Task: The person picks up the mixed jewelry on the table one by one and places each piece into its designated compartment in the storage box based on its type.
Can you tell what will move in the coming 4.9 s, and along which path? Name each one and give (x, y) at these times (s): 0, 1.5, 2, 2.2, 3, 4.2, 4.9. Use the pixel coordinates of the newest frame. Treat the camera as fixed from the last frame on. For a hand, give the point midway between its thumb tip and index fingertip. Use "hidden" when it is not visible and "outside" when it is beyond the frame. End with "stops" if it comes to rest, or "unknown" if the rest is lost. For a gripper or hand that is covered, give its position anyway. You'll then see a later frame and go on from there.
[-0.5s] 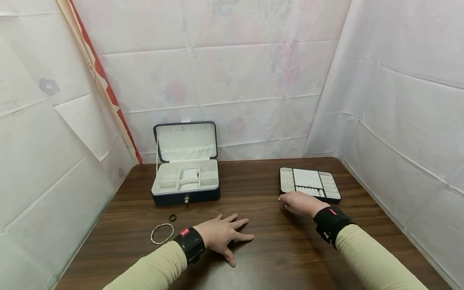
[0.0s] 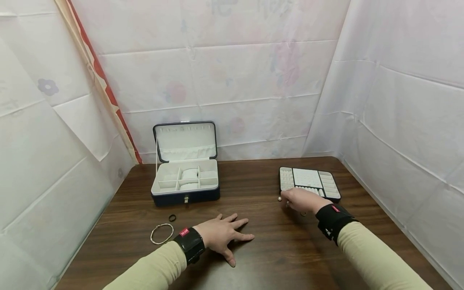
pearl stud earring: hidden hidden (309, 183) (309, 183) (315, 179) (323, 181) hidden
right hand: (279, 204) (298, 189) (301, 187) (301, 186) (308, 182) (315, 184) (316, 184)

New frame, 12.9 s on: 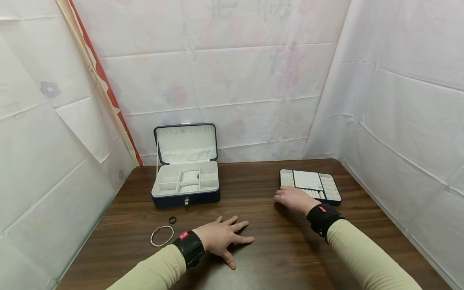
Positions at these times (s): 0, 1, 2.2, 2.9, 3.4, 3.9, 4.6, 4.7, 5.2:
right hand: (274, 203) (273, 203) (279, 195) (286, 191) (293, 190) (299, 189) (304, 188) (306, 188) (311, 185)

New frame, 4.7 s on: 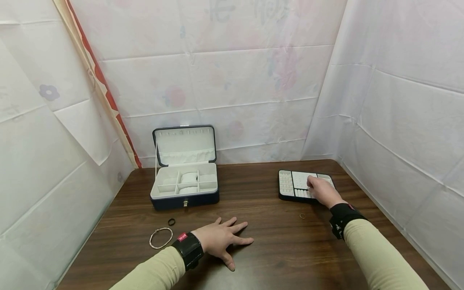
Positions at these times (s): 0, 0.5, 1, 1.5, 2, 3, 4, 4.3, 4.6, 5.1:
right hand: (305, 188) (310, 186) (312, 185) (314, 186) (314, 186) (312, 187) (312, 187) (312, 186) (315, 186) (316, 187)

